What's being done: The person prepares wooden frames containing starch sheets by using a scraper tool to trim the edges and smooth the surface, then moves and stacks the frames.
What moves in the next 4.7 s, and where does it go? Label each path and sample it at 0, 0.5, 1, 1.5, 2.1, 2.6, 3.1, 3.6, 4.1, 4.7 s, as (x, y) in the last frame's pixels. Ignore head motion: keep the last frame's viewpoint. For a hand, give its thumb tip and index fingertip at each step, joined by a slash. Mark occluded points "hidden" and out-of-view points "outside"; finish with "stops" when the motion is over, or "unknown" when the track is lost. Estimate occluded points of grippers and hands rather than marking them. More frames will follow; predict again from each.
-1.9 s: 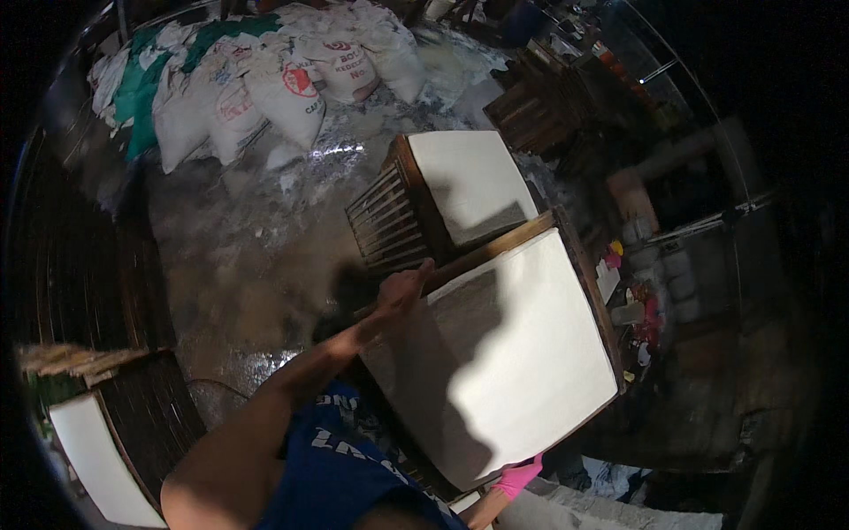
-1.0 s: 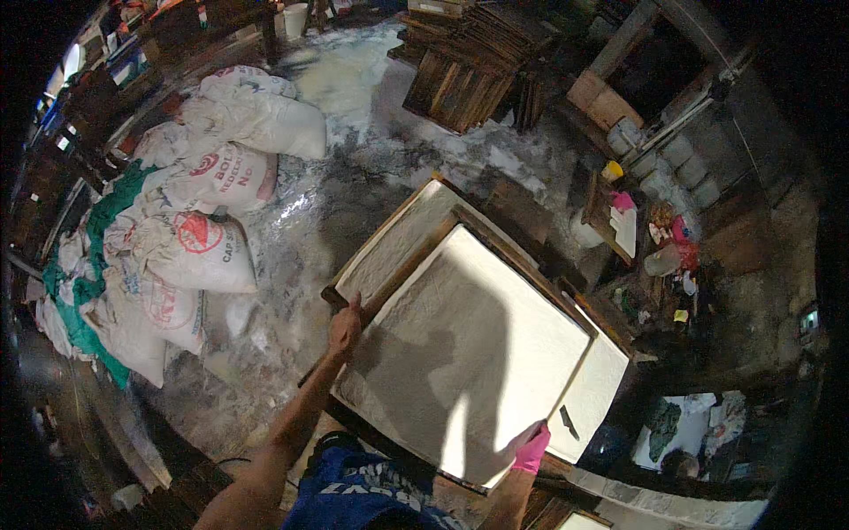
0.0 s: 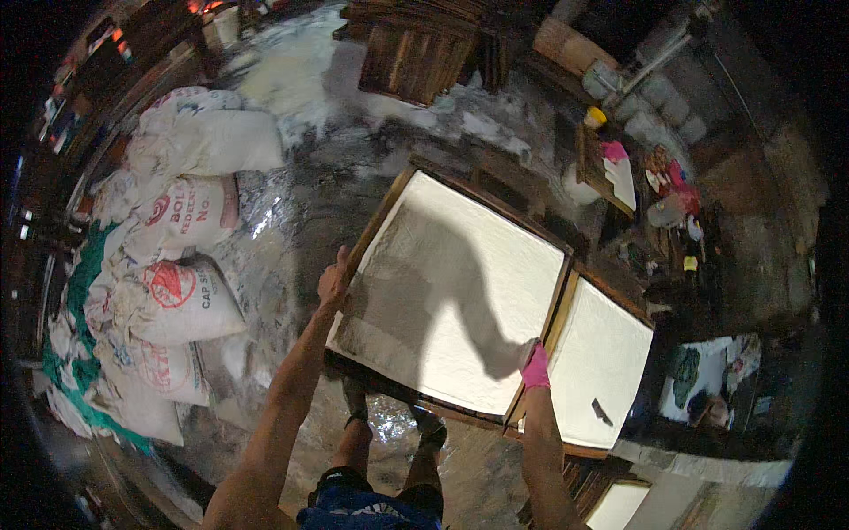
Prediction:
wooden tray with white slab: (451, 294) (449, 297) (438, 294) (433, 307) (422, 303) (428, 298) (450, 297) (457, 277) (448, 291) (448, 287)
left hand: (344, 253)/(343, 260) (312, 288)/(318, 286) (297, 329)/(300, 318) (300, 323)/(301, 312) (298, 315)/(300, 305) (293, 309)/(296, 303) (293, 290)/(296, 280) (301, 288)/(299, 273) (297, 307)/(290, 294) (361, 380)/(359, 362)
right hand: (537, 341)/(532, 345) (519, 369)/(523, 363) (462, 423)/(486, 416) (474, 403)/(498, 399) (476, 396)/(495, 392) (479, 396)/(494, 392) (491, 404)/(493, 397) (483, 391)/(487, 389) (473, 398)/(478, 391) (567, 442)/(581, 437)

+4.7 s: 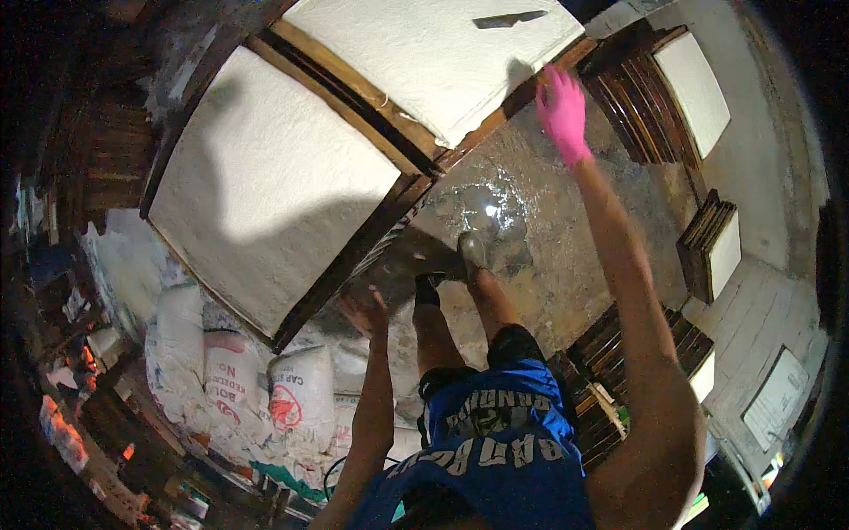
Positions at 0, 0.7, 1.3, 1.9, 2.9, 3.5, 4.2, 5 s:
small dark-handled knife: (509, 20) (532, 26) (498, 320) (492, 457) (361, 100) (371, 93) (424, 166) (198, 263)
slatted metal cutting grid: (387, 241) (409, 262) (375, 362) (193, 382) (285, 171) (276, 180) (280, 176) (273, 202)
left hand: (361, 292)/(342, 289) (403, 295)/(398, 284) (322, 458)/(316, 454) outside (257, 287)/(245, 287) (269, 301)/(255, 298) (288, 322)/(271, 319) (212, 261)/(188, 253)
right hand: (541, 90)/(545, 68) (539, 37)/(537, 12) (480, 310)/(470, 280) (425, 419)/(394, 377) (352, 110)/(355, 108) (368, 93)/(372, 82) (422, 167)/(428, 147) (210, 265)/(205, 255)

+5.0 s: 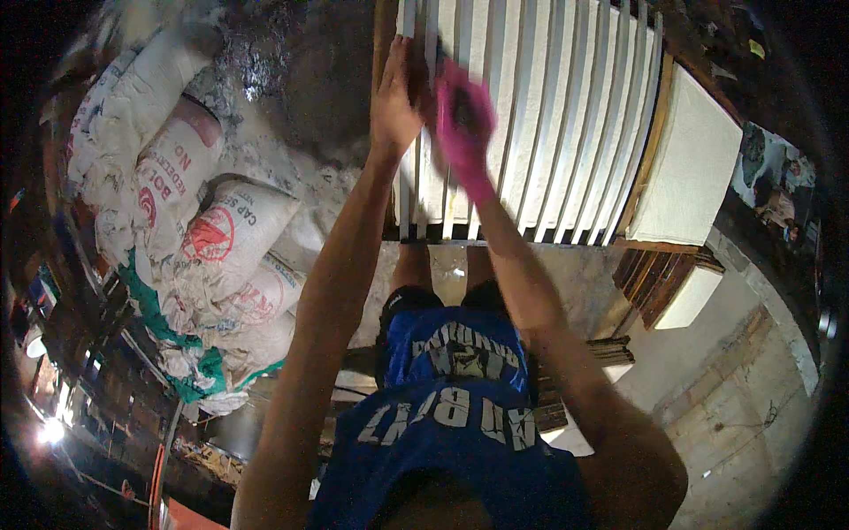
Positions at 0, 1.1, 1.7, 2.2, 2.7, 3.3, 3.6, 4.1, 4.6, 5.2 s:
small dark-handled knife: (454, 90) outside outside (594, 31) (610, 180) (620, 181) (604, 107) (645, 38) (680, 105) (631, 257)
slatted metal cutting grid: (524, 117) (529, 105) (522, 105) (521, 100) (518, 103) (514, 98) (507, 101) (500, 104) (507, 91) (491, 84)
left hand: (415, 81)/(405, 40) (410, 75)/(403, 41) (403, 79)/(395, 46) (397, 63)/(381, 39) (388, 76)/(382, 47) (390, 75)/(383, 50) (386, 74)/(377, 48) (380, 74)/(379, 46) (391, 61)/(376, 34) (364, 68)/(345, 47)
right hand: (442, 99)/(449, 82) outside (541, 0)/outside (578, 41)/(580, 37) (589, 159)/(585, 150) (603, 173)/(601, 163) (595, 110)/(599, 98) (634, 48)/(635, 37) (666, 103)/(670, 97) (621, 253)/(628, 247)

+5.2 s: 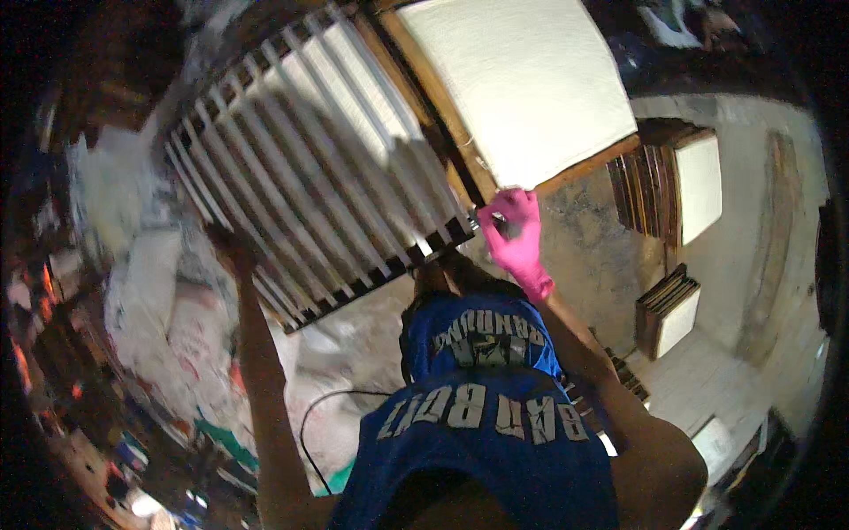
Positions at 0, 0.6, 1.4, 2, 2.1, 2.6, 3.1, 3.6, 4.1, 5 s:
small dark-handled knife: (499, 221) (476, 197) (627, 151) (624, 149) (620, 147) (619, 133) (625, 137) (620, 93) (510, 104) (588, 132)
slatted metal cutting grid: (318, 170) (321, 166) (526, 81) (521, 78) (518, 79) (520, 73) (517, 71) (531, 63) (533, 76) (530, 69)
left hand: (224, 233)/(212, 225) (230, 236)/(234, 233) (475, 129)/(453, 115) (458, 126)/(440, 121) (465, 142)/(442, 135) (488, 194)/(469, 186) (503, 197)/(480, 192) (454, 99)/(429, 84) (455, 94)/(432, 71) (450, 96)/(429, 73)
right hand: (485, 227)/(484, 215) (473, 205)/(483, 195) (618, 148)/(623, 151) (617, 146)/(619, 145) (616, 147)/(620, 144) (614, 131)/(615, 127) (618, 134)/(620, 129) (609, 80)/(598, 68) (495, 104)/(492, 88) (568, 126)/(561, 119)

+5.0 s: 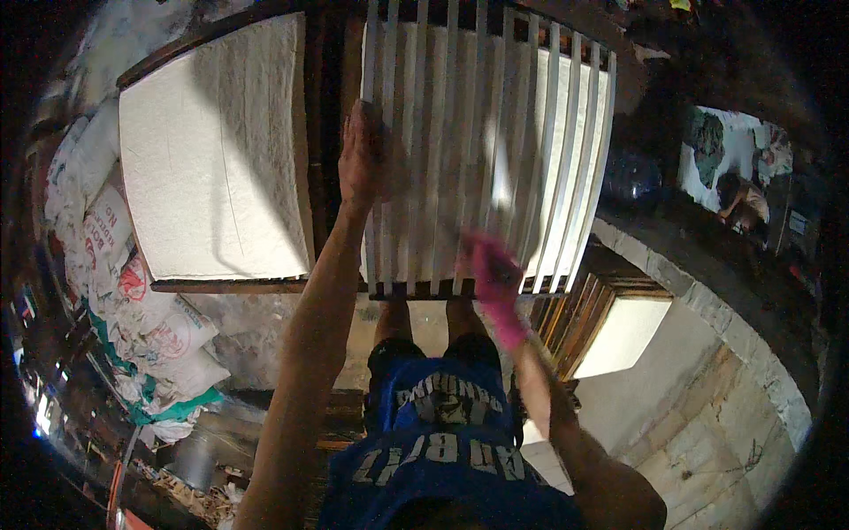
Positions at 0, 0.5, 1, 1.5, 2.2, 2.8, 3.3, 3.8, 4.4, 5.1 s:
small dark-handled knife: (491, 262) (461, 320) (486, 224) (519, 98) (533, 171) (551, 248) (589, 75) (617, 163) (567, 307) (663, 481)
slatted metal cutting grid: (484, 152) (474, 168) (468, 163) (467, 164) (459, 164) (460, 162) (449, 157) (453, 148) (434, 139) (501, 293)
left hand: (375, 139)/(362, 105) (375, 141)/(357, 107) (371, 135)/(352, 108) (365, 133)/(356, 104) (359, 133)/(347, 108) (353, 133)/(346, 110) (349, 133)/(340, 109) (349, 129)/(339, 106) (326, 114)/(321, 99) (371, 435)/(362, 430)
right hand: (471, 244)/(469, 231) (464, 286)/(466, 274) (477, 214)/(482, 200) (508, 100)/(515, 85) (521, 169)/(531, 152) (544, 238)/(551, 222) (578, 93)/(585, 82) (605, 166)/(610, 155) (562, 307)/(566, 296) (675, 460)/(703, 486)

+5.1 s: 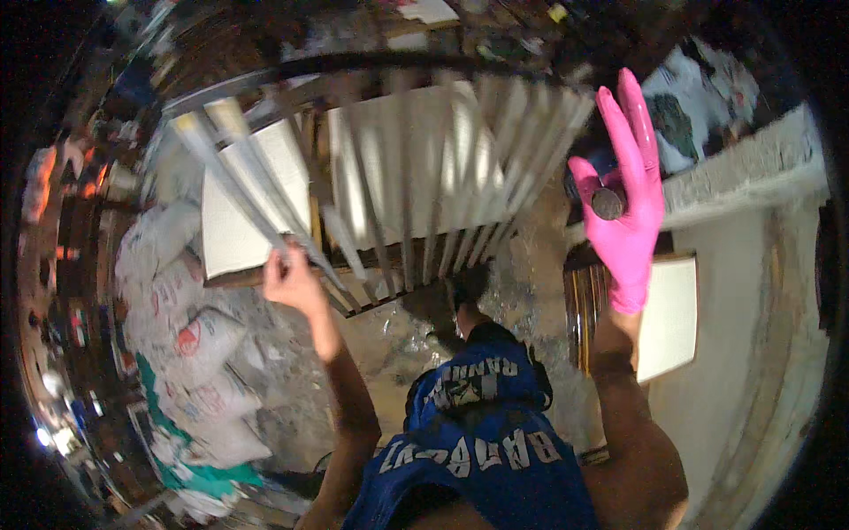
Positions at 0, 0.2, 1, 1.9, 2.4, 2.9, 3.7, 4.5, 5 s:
small dark-handled knife: (608, 203) (529, 198) (418, 273) (612, 311) (604, 188) (623, 155) (525, 87) (478, 9) (403, 63)
slatted metal cutting grid: (391, 185) (414, 210) (400, 277) (485, 247) hidden hidden hidden hidden hidden
slatted metal cutting grid: hidden hidden hidden (476, 161) (476, 161) (476, 161) (503, 155) (443, 53) (389, 171)
left hand: (290, 241)/(287, 241) (332, 279)/(319, 275) (418, 423)/(417, 422) (533, 271)/(528, 264) (519, 180)/(506, 176) (501, 180)/(484, 181) (513, 152)/(501, 148) unknown
right hand: (581, 167)/(594, 103) (512, 195)/(482, 135) (425, 276)/(413, 265) (603, 311)/(604, 319) (600, 190)/(596, 191) (616, 151)/(615, 155) (530, 94)/(511, 88) (464, 8)/(457, 15) (399, 70)/(397, 73)

